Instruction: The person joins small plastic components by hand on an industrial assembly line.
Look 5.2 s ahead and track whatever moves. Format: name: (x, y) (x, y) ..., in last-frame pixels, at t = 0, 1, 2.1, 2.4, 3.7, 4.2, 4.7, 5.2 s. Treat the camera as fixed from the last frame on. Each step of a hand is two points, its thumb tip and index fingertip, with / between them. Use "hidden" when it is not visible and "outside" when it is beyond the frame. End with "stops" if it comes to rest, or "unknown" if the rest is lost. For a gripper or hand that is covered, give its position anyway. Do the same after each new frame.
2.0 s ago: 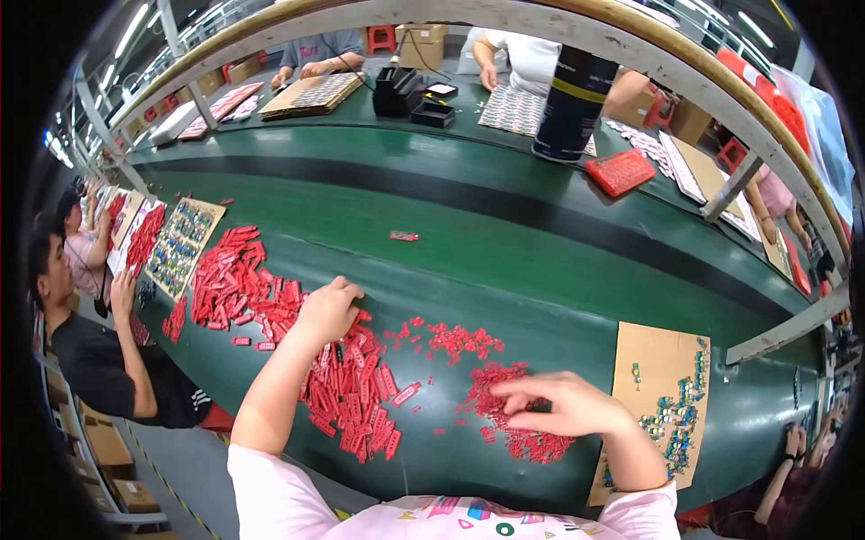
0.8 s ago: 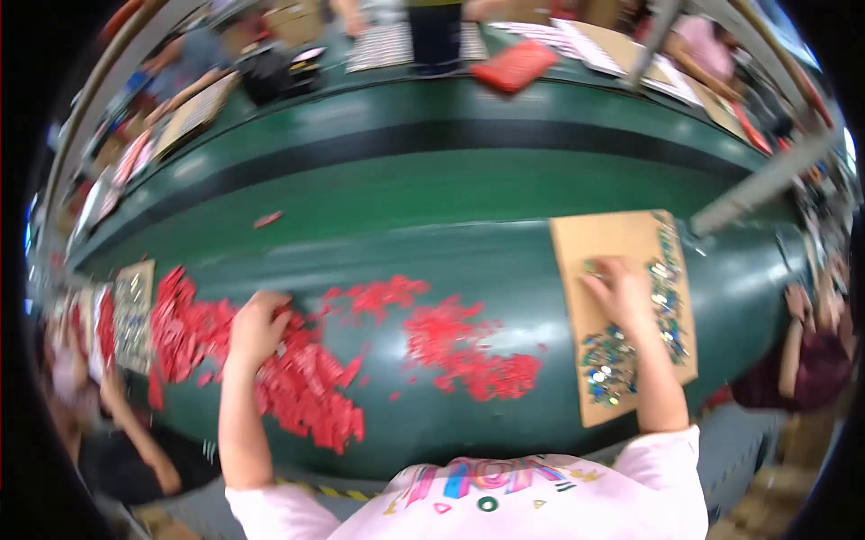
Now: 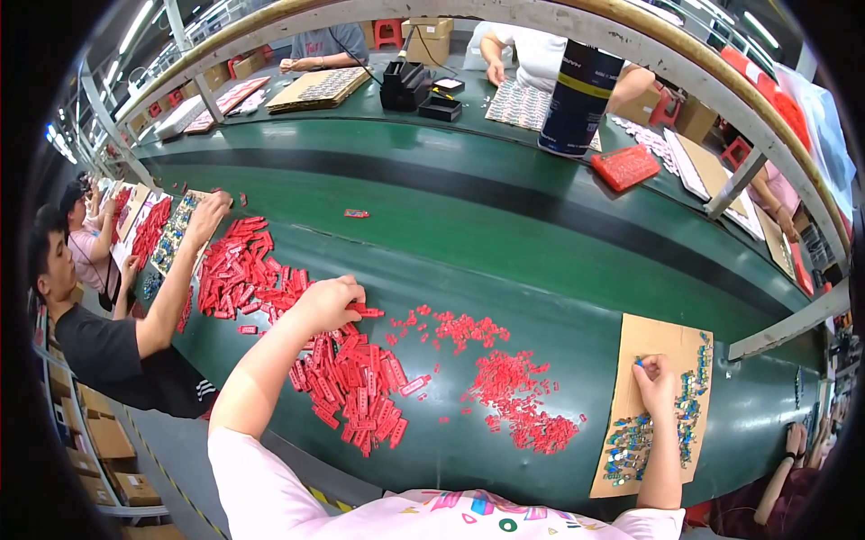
red plastic casing: (365, 312) (362, 329) (366, 285) (403, 274) (530, 355) (537, 351) (533, 351) (534, 363)
small green circuit board: (639, 362) hidden (577, 362) (561, 354) (522, 370) (519, 366) (583, 366) (586, 365)
left hand: (351, 318)/(356, 306) (615, 458)/(638, 432) (352, 288)/(356, 279) (392, 281)/(404, 267) (509, 383)/(519, 356) (509, 380)/(519, 355) (494, 375)/(504, 352) (496, 387)/(508, 366)

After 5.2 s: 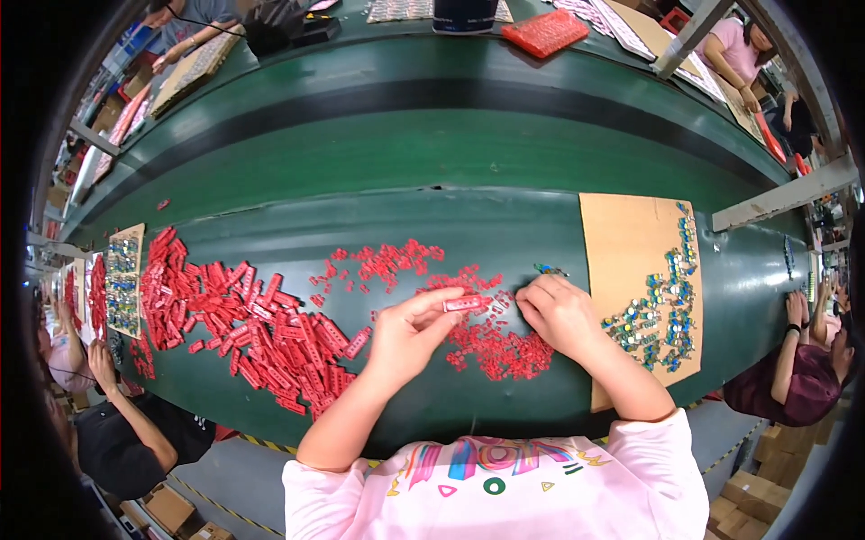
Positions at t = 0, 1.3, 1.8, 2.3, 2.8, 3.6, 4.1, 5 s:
red plastic casing: (464, 304) (459, 316) (458, 322) (472, 313) (455, 315) (443, 322) (445, 303) (271, 182)
small green circuit board: (550, 270) (550, 270) (550, 270) (550, 270) (491, 312) (471, 321) (462, 302) (271, 180)
left hand: (449, 321)/(455, 292) (463, 331)/(468, 299) (469, 337)/(476, 308) (469, 334)/(474, 305) (470, 333)/(478, 303) (469, 329)/(482, 308) (463, 309)/(476, 297) (472, 268)/(465, 265)
right hand: (524, 302)/(521, 292) (530, 310)/(527, 303) (503, 325)/(503, 317) (544, 284)/(546, 272) (514, 328)/(509, 314) (509, 322)/(498, 312) (493, 309)/(487, 292) (489, 276)/(489, 266)

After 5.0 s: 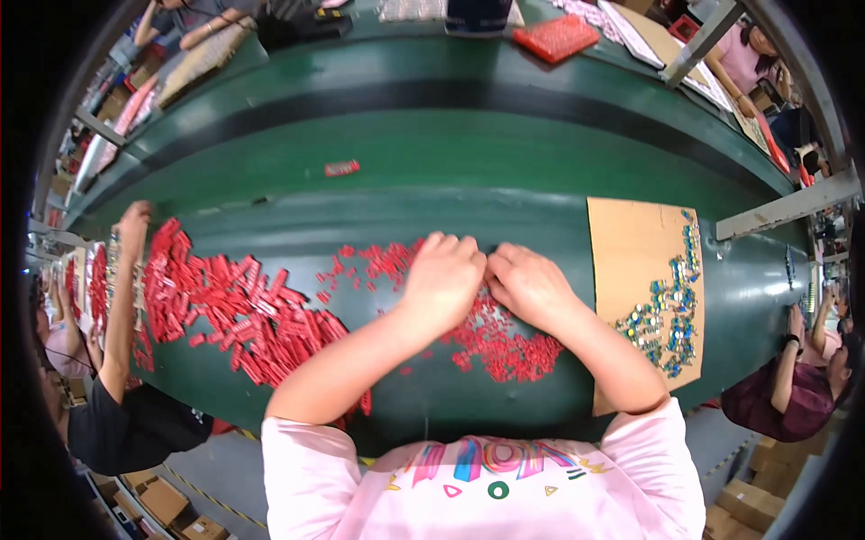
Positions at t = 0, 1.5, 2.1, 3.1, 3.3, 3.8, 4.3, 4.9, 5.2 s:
tiny red plastic button: hidden (535, 263) (537, 265) (520, 294) (528, 296) (539, 279) (542, 273) (553, 300) hidden
left hand: (478, 272)/(472, 268) (523, 271)/(528, 253) (496, 272)/(509, 261) (499, 301)/(505, 296) (514, 297)/(522, 288) (525, 283)/(530, 275) (525, 279)/(535, 270) (500, 281)/(510, 270) (500, 348)/(512, 331)
right hand: (495, 280)/(495, 270) (543, 269)/(545, 262) (547, 270)/(541, 264) (537, 298)/(536, 296) (538, 306)/(539, 302) (547, 284)/(549, 282) (546, 280)/(549, 273) (561, 286)/(554, 280) (581, 330)/(585, 308)

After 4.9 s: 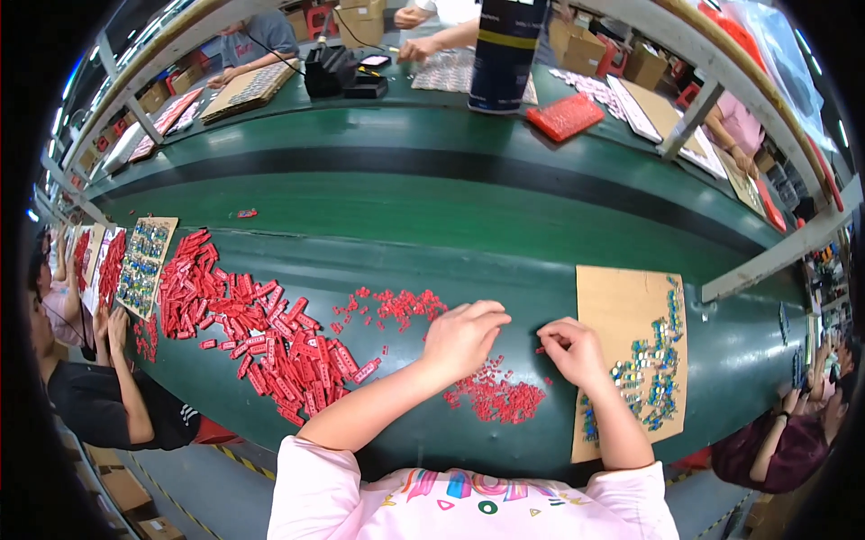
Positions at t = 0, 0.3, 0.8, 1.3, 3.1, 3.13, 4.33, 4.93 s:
left hand: (492, 327)/(501, 318) (487, 385)/(499, 371) (459, 377)/(471, 362) (485, 365)/(498, 353) (480, 357)/(489, 337) (479, 358)/(489, 338) (488, 346)/(498, 330) (468, 343)/(479, 324)
right hand: (547, 337)/(541, 332) (562, 375)/(567, 356) (519, 381)/(525, 365) (517, 379)/(514, 366) (498, 363)/(497, 350) (499, 364)/(499, 351) (517, 349)/(517, 344) (518, 355)/(515, 349)

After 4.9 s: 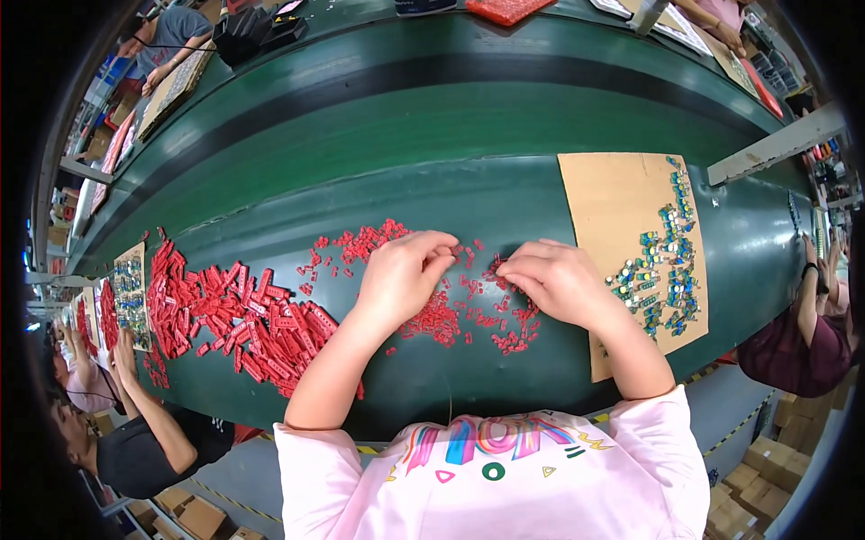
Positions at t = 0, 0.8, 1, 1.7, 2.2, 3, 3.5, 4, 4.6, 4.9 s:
red plastic casing: hidden hidden hidden hidden hidden hidden hidden (268, 281) (354, 259) (470, 286)
tiny red plastic button: hidden hidden hidden (476, 259) (486, 274) hidden hidden hidden hidden hidden
left hand: (451, 274)/(459, 250) (431, 264)/(429, 260) (421, 259)/(423, 257) (455, 265)/(462, 258) (480, 266)/(488, 270) (466, 266)/(470, 262) (408, 259)/(413, 244) (258, 285)/(253, 276) (346, 264)/(351, 244) (457, 300)/(458, 274)
right hand: (510, 278)/(505, 273) (485, 265)/(484, 256) (468, 260)/(469, 255) (489, 260)/(492, 259) (499, 266)/(500, 263) (514, 256)/(506, 263) (485, 259)/(480, 253) (501, 242)/(493, 236) (496, 296)/(490, 286) (501, 307)/(498, 301)

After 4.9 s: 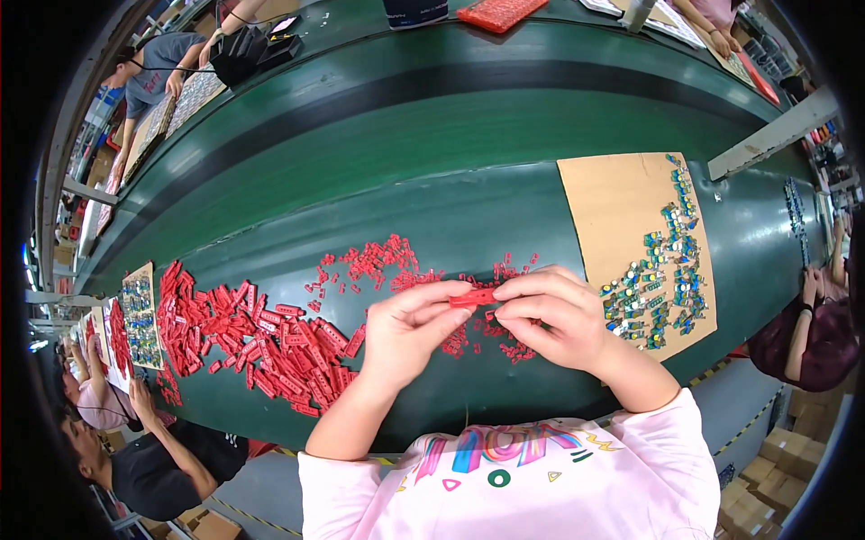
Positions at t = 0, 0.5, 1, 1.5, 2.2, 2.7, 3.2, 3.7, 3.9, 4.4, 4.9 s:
red plastic casing: (473, 297) (487, 292) (514, 283) (535, 293) (473, 279) (471, 282) (479, 283) (436, 196) (352, 175) (303, 189) (303, 189)
small green circuit board: hidden hidden hidden (670, 208) (503, 274) (474, 280) (479, 282) (435, 194) (351, 173) (303, 188) (303, 188)
red plastic casing: (355, 340) (355, 340) (355, 340) (355, 340) (355, 340) (355, 340) (355, 340) (355, 340) (355, 340) (360, 339) (445, 259)
left hand: (461, 312)/(461, 286) (470, 320)/(474, 291) (455, 323)/(456, 292) (455, 319)/(458, 286) (465, 298)/(466, 266) (473, 301)/(480, 271) (466, 294)/(477, 274) (420, 201)/(424, 187) (343, 173)/(333, 165) (354, 329)/(348, 326) (439, 260)/(449, 245)
right hand: (504, 316)/(500, 311) (502, 305)/(501, 297) (605, 236)/(606, 219) (663, 213)/(665, 209) (529, 283)/(523, 261) (513, 285)/(502, 272) (503, 290)/(490, 268) (512, 256)/(506, 238) (502, 287)/(496, 276) (502, 278)/(500, 277) (491, 283)/(486, 271)

